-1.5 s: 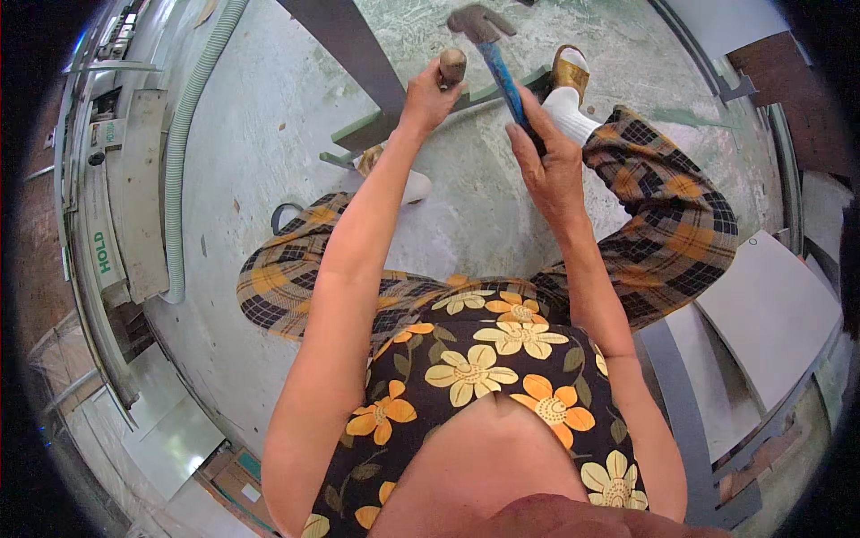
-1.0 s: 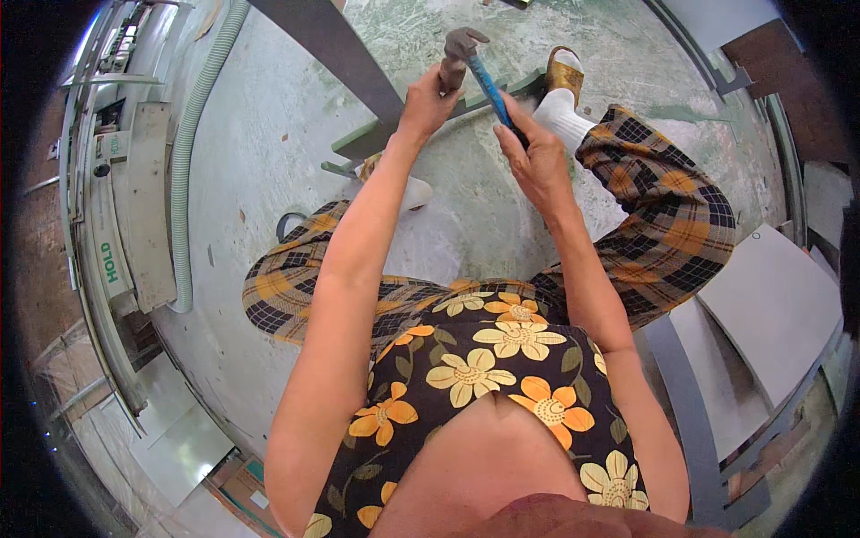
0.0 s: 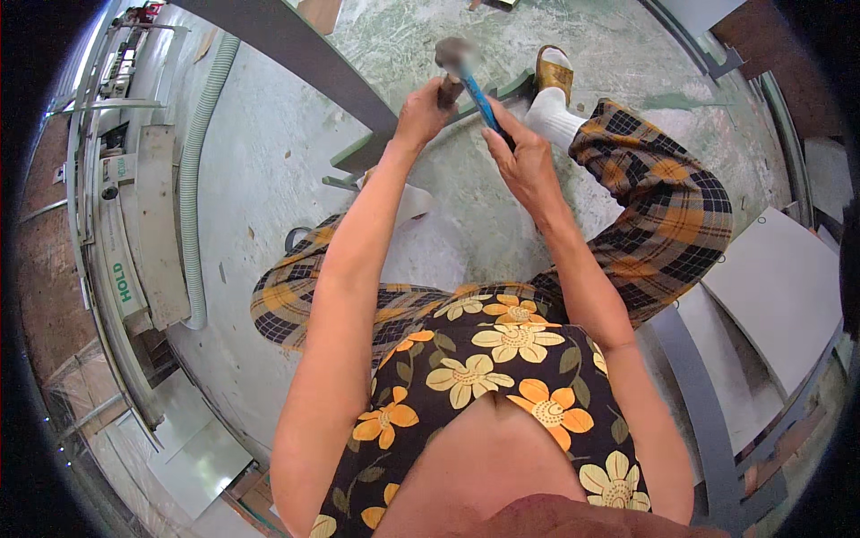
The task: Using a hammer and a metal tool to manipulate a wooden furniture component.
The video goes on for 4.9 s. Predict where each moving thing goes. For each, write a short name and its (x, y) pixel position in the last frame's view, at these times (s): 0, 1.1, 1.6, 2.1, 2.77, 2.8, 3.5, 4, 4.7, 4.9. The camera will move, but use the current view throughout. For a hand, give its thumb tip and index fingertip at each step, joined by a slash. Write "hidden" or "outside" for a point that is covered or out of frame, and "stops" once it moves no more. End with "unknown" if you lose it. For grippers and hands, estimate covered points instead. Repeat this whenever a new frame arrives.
blue-handled claw hammer: (484, 108) (535, 83) (527, 84) (500, 96) (546, 81) (547, 81) (536, 83) (540, 95) (515, 107) (483, 123)
wooden-handled metal chisel: (445, 97) (436, 62) (447, 70) (450, 83) (466, 63) (467, 62) (489, 60) (501, 72) (304, 144) (252, 197)
left hand: (454, 105)/(446, 87) (456, 70)/(441, 57) (465, 77)/(450, 65) (465, 92)/(455, 71) (487, 68)/(471, 52) (489, 67)/(472, 50) (501, 72)/(488, 52) (501, 83)/(492, 69) (329, 158)/(324, 151) (256, 187)/(252, 181)
right hand: (485, 133)/(488, 98) (528, 109)/(532, 80) (523, 109)/(528, 76) (504, 119)/(506, 88) (538, 100)/(542, 75) (540, 100)/(543, 76) (531, 103)/(537, 78) (531, 110)/(534, 91) (511, 123)/(513, 96) (482, 143)/(479, 115)

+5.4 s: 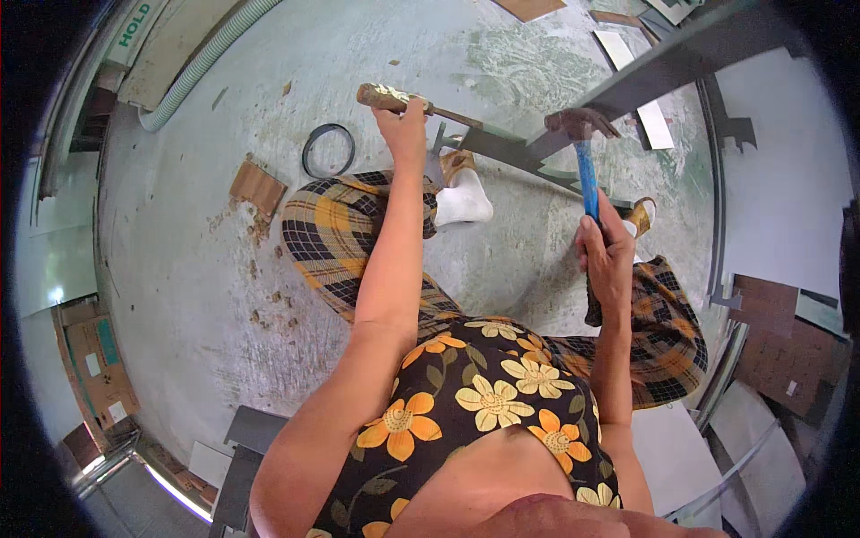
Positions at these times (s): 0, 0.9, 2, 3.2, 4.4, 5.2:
blue-handled claw hammer: (591, 199) (376, 62) (362, 72) (414, 62) (523, 80) (485, 94)
wooden-handled metal chisel: (414, 105) (409, 106) (418, 104) (454, 106) (433, 91) (449, 97)
left hand: (416, 99)/(392, 91) (411, 99)/(393, 94) (422, 101)/(402, 96) (465, 104)/(441, 92) (450, 93)/(430, 79) (471, 104)/(453, 88)
right hand: (582, 220)/(588, 190) (392, 66)/(381, 51) (361, 72)/(354, 65) (425, 65)/(419, 53) (532, 102)/(526, 71) (499, 127)/(496, 89)

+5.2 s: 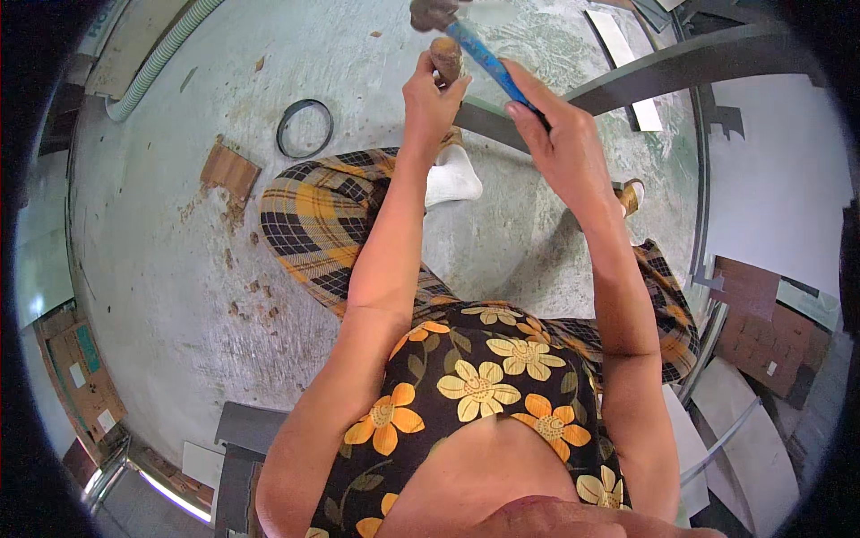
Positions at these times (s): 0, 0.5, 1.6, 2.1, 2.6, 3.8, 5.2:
blue-handled claw hammer: (497, 73) (494, 91) (502, 110) (534, 116) (530, 109) (521, 124) (527, 121)
wooden-handled metal chisel: (446, 71) (448, 86) (441, 97) (432, 94) (443, 85) (444, 98) (425, 95)
left hand: (470, 80)/(451, 62) (465, 91)/(451, 73) (454, 99)/(442, 85) (453, 98)/(440, 82) (459, 86)/(449, 69) (458, 99)/(451, 84) (437, 90)/(420, 78)
right hand: (511, 109)/(509, 68) (508, 121)/(505, 85) (513, 140)/(512, 110) (536, 150)/(543, 113) (535, 152)/(542, 110) (525, 158)/(528, 127) (527, 146)/(531, 113)

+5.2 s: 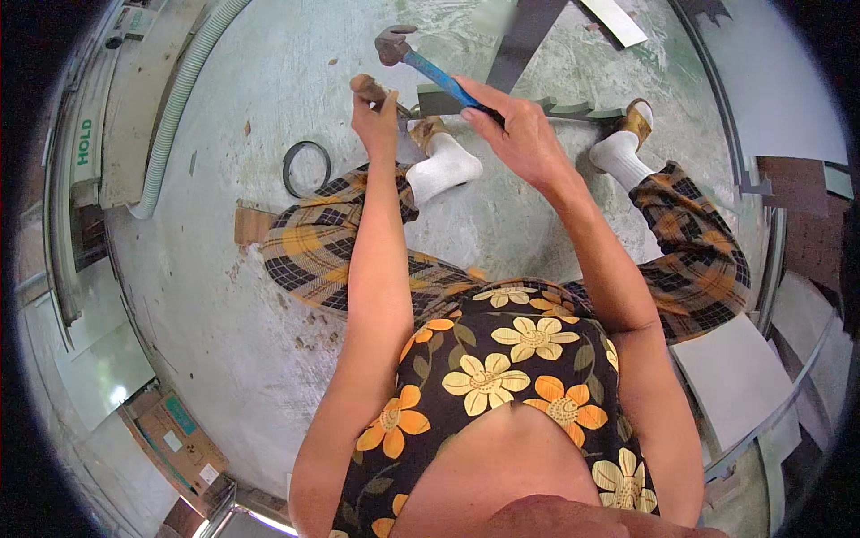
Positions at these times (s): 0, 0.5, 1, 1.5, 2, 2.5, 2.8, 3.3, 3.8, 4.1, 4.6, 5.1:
blue-handled claw hammer: (457, 90) (399, 90) (415, 83) (432, 92) (513, 97) (588, 103) (582, 93) (595, 69) (553, 67) (541, 60) (584, 68) (568, 60)
wooden-handled metal chisel: (384, 101) (381, 96) (393, 88) (397, 97) (392, 99) (372, 63) (440, 40) (474, 44) (482, 45) (482, 44) (448, 48) (457, 45)
left hand: (392, 93)/(373, 88) (399, 93)/(379, 91) (407, 93)/(389, 85) (415, 94)/(398, 87) (407, 96)/(389, 90) (390, 59)/(370, 53) (462, 48)/(443, 36) (493, 56)/(470, 45) (504, 58)/(482, 41) (502, 57)/(481, 40) (473, 52)/(452, 41) (477, 48)/(456, 41)
right hand: (467, 115)/(458, 80) (421, 108)/(401, 80) (428, 106)/(417, 77) (452, 116)/(442, 83) (525, 130)/(524, 90) (590, 139)/(592, 105) (585, 129)/(588, 93) (586, 111)/(592, 56) (563, 101)/(561, 60) (557, 96)/(555, 53) (582, 96)/(579, 58) (575, 100)/(571, 55)

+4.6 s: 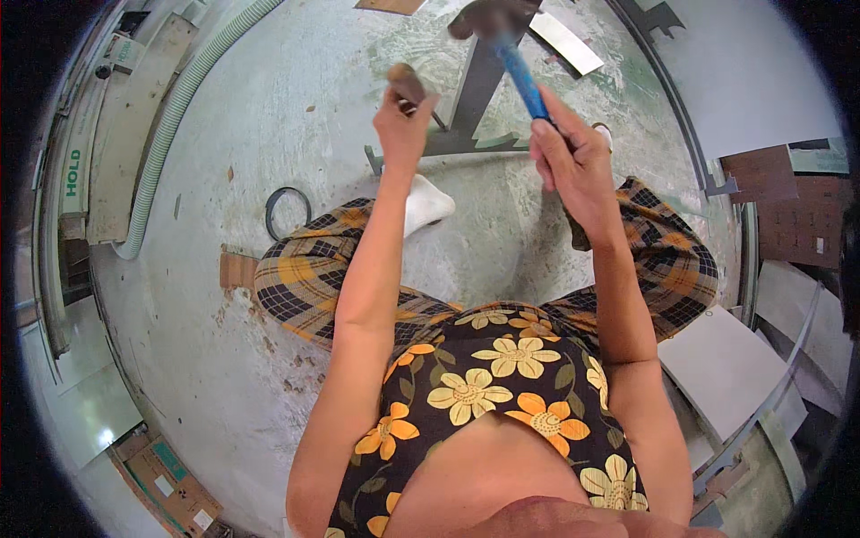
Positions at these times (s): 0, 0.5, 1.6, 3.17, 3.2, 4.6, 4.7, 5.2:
blue-handled claw hammer: (533, 102) (518, 97) (505, 99) (511, 87) (504, 88) (615, 148) (613, 143) (574, 133)
wooden-handled metal chisel: (417, 94) (424, 91) (425, 87) (435, 79) (440, 81) (491, 102) stops
left hand: (439, 96)/(420, 87) (443, 92)/(423, 87) (444, 95)/(424, 89) (454, 86)/(434, 74) (457, 89)/(437, 77) (511, 118)/(494, 95) (508, 114)/(490, 95) (503, 117)/(484, 98)
right hand: (533, 128)/(529, 94) (526, 133)/(521, 92) (513, 138)/(510, 105) (521, 126)/(514, 80) (516, 128)/(510, 85) (610, 172)/(617, 142) (609, 167)/(617, 138) (573, 157)/(578, 130)

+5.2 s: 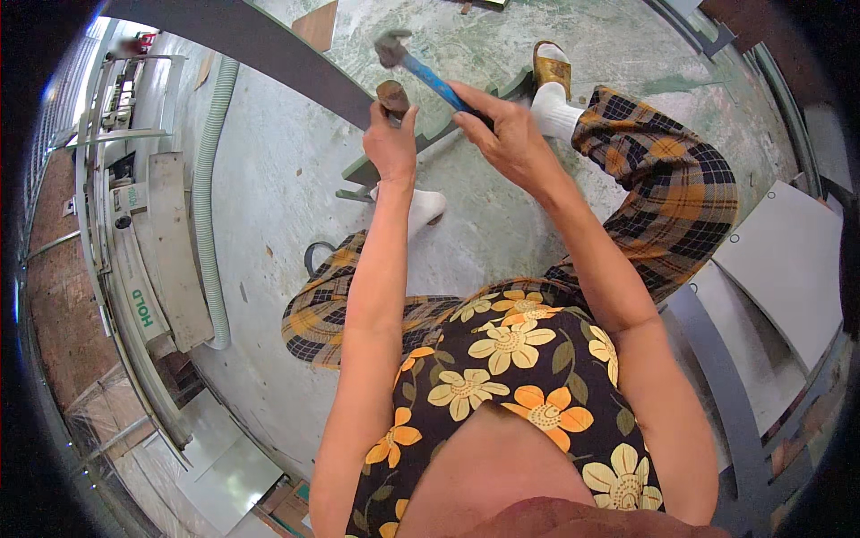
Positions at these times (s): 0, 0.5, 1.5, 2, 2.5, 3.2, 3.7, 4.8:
blue-handled claw hammer: (447, 94) (449, 93) (501, 73) (505, 69) (478, 85) (503, 90) (503, 99) (496, 88)
wooden-handled metal chisel: (394, 105) (398, 94) (426, 79) (429, 77) (433, 82) (459, 88) (448, 106) (447, 88)
left hand: (414, 108)/(388, 103) (419, 102)/(393, 98) (446, 88)/(422, 81) (449, 79)/(428, 76) (452, 88)/(431, 85) (468, 95)/(448, 88) (454, 108)/(439, 101) (466, 90)/(446, 79)
right hand: (461, 119)/(454, 87) (463, 119)/(456, 89) (504, 98)/(501, 70) (508, 94)/(506, 64) (486, 108)/(483, 79) (508, 106)/(506, 79) (507, 114)/(502, 92) (503, 112)/(502, 90)

